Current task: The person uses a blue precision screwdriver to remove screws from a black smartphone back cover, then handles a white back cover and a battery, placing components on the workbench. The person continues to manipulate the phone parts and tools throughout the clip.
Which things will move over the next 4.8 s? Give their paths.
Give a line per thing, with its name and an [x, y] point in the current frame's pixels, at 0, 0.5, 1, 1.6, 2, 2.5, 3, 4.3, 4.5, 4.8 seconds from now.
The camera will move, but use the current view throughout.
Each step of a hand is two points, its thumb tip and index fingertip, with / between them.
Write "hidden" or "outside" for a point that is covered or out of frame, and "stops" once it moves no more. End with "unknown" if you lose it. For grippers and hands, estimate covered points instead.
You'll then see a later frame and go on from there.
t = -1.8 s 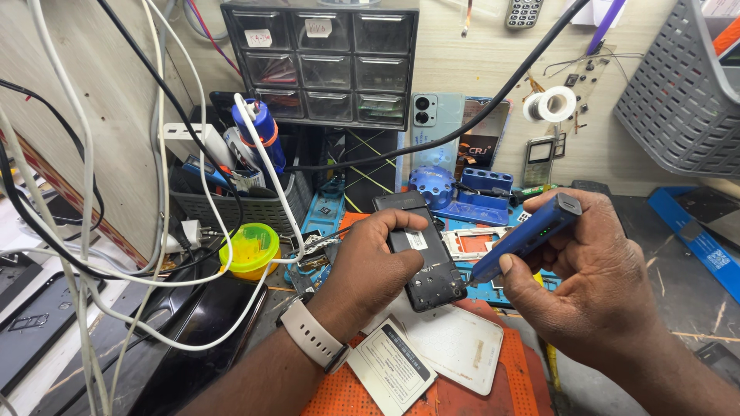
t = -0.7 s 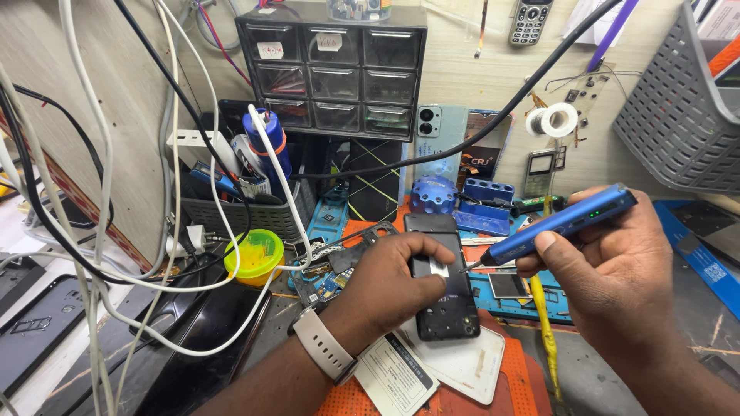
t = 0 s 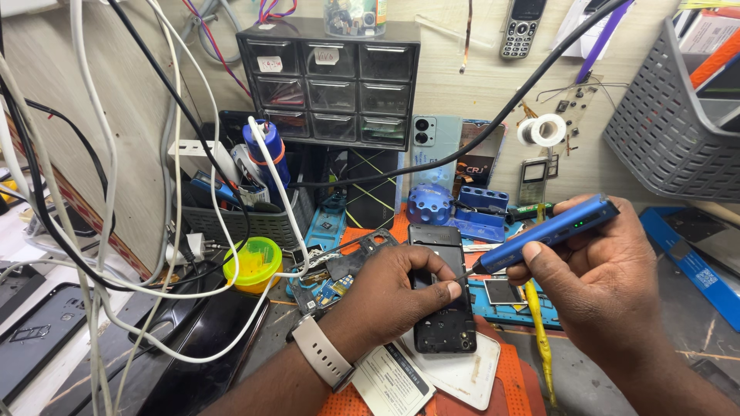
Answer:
blue precision screwdriver: [543, 236] [552, 230] [560, 230] [541, 238] [549, 235] [548, 234] [548, 234] [542, 236] [538, 235] [535, 237]
black smartphone body: [442, 289] [443, 288] [445, 331] [446, 340] [444, 335] [444, 337] [444, 337] [444, 342] stops
left hand: [457, 293]/[454, 289] [450, 304]/[452, 248] [447, 277]/[462, 258] [451, 297]/[463, 265] [451, 278]/[452, 257] [453, 276]/[455, 279] [449, 276]/[454, 279] [450, 308]/[448, 259] stops
right hand: [538, 249]/[560, 215] [540, 248]/[575, 208] [539, 253]/[585, 205] [522, 262]/[561, 214] [529, 257]/[571, 210] [531, 256]/[569, 210] [530, 256]/[568, 210] [523, 259]/[564, 211] [518, 259]/[557, 211] [517, 261]/[553, 212]

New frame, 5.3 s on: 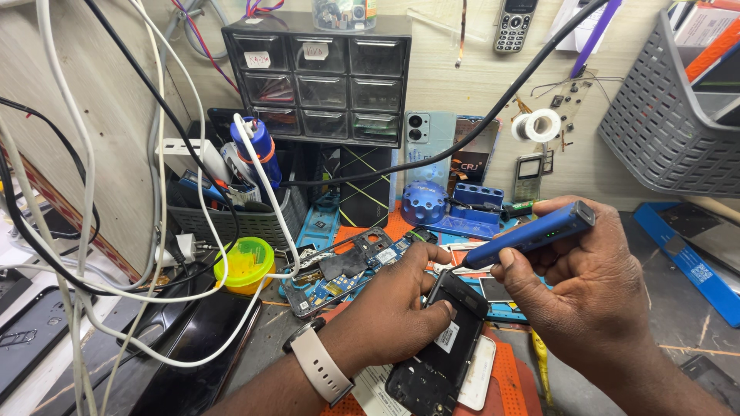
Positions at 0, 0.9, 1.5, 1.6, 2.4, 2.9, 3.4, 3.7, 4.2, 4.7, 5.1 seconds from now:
blue precision screwdriver: [527, 236] [527, 237] [526, 237] [527, 236] [526, 236] [578, 207] [483, 269] [462, 292] [462, 291] [486, 272] [473, 301]
black smartphone body: [441, 344] [441, 345] [441, 346] [441, 346] [442, 347] [411, 275] [385, 242] [387, 243] [390, 246] stops
left hand: [446, 312]/[446, 262] [448, 313]/[446, 260] [448, 313]/[446, 260] [447, 313]/[446, 259] [449, 316]/[451, 259] [402, 242]/[398, 217] [382, 231]/[379, 213] [389, 236]/[378, 215] [391, 233]/[379, 211] [394, 244]/[387, 218] [392, 236]/[382, 218]
right hand: [510, 262]/[544, 215] [508, 262]/[543, 215] [508, 261]/[544, 215] [508, 261]/[543, 213] [506, 264]/[539, 214] [572, 225]/[596, 197] [485, 297]/[475, 254] [458, 318]/[456, 275] [465, 314]/[465, 279] [487, 289]/[486, 268] [480, 325]/[492, 300]

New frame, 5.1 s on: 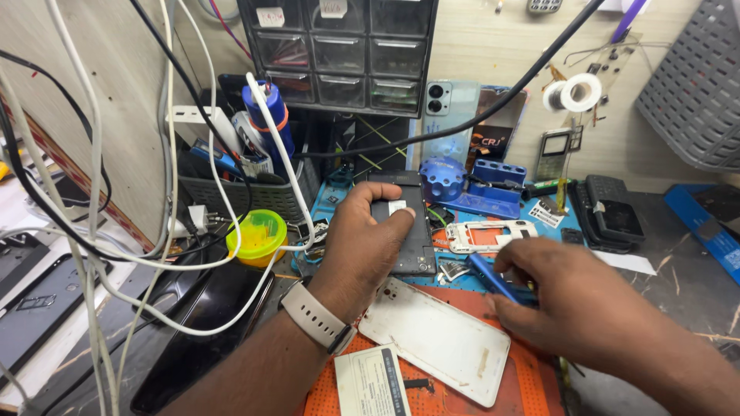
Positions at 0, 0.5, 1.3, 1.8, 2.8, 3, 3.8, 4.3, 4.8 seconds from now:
blue precision screwdriver: [495, 283] [505, 259] stops
black smartphone body: [407, 228] [408, 226] [406, 225] [399, 225] [395, 222] [423, 298] [444, 378] stops
white phone back cover: [436, 340] [428, 334] [429, 336] [431, 340] [501, 279] [521, 263] [503, 284] [502, 291] [501, 291]
left hand: [411, 213]/[401, 194] [414, 213]/[401, 194] [416, 209]/[399, 194] [409, 213]/[394, 196] [390, 202]/[395, 192] [430, 280]/[434, 259] [448, 295]/[448, 281] [454, 308]/[452, 281] [451, 310]/[443, 298]
right hand: [500, 308]/[514, 282] [476, 394]/[480, 388] [480, 380]/[483, 376] [481, 350]/[491, 345] [531, 265]/[530, 261] [559, 256]/[554, 249] [537, 267]/[528, 260] [527, 271]/[521, 268] [528, 272]/[521, 268]

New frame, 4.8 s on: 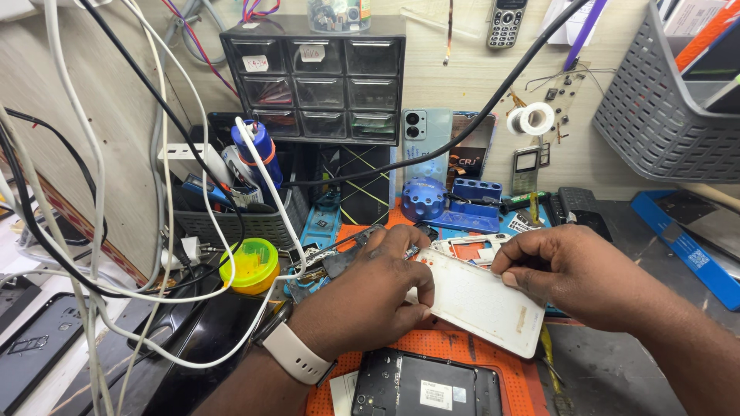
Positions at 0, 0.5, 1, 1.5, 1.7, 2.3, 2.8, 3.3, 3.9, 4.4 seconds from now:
white phone back cover: [478, 300] [476, 300] [480, 298] [477, 310] [478, 314] [469, 328] [468, 330] [465, 335] [469, 334] [467, 328]
left hand: [429, 321]/[421, 310] [425, 326]/[424, 307] [427, 324]/[428, 305] [418, 334]/[415, 319] [419, 339]/[415, 326] [426, 289]/[421, 285] [427, 294]/[423, 290] [425, 301]/[423, 285] [437, 298]/[441, 271] [438, 296]/[442, 273]
right hand: [500, 281]/[494, 278] [498, 280]/[494, 280] [503, 271]/[500, 277] [495, 281]/[493, 277] [492, 283]/[487, 280] [484, 295]/[476, 289] [493, 297]/[483, 296] [489, 303]/[480, 298] [448, 303]/[461, 302] [452, 295]/[474, 309]

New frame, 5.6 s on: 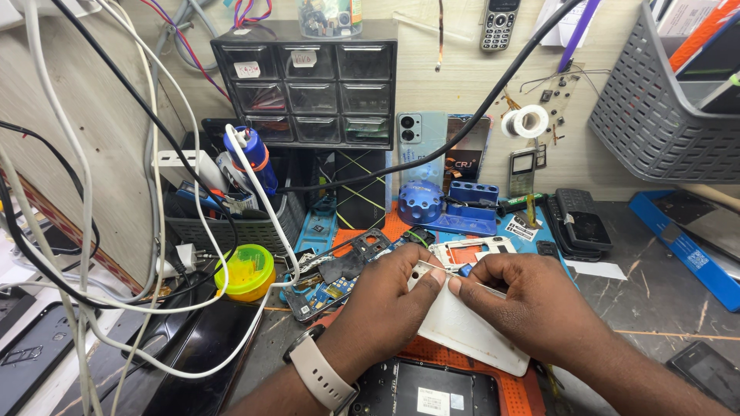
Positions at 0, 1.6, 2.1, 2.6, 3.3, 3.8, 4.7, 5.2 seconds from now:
white phone back cover: [466, 324] [464, 341] [460, 339] [457, 347] [465, 354] [464, 355] [459, 354] [458, 355]
left hand: [442, 272]/[439, 274] [429, 295]/[423, 293] [423, 293]/[418, 296] [426, 301]/[423, 301] [430, 310]/[432, 304] [432, 310]/[436, 303] [431, 308]/[431, 306] [425, 315]/[423, 310]
right hand: [447, 281]/[465, 295] [609, 335]/[607, 318] [456, 293]/[455, 271] [448, 313]/[450, 280] [461, 316]/[464, 292] [459, 316]/[462, 301] [454, 312]/[463, 323] [451, 317]/[455, 322]

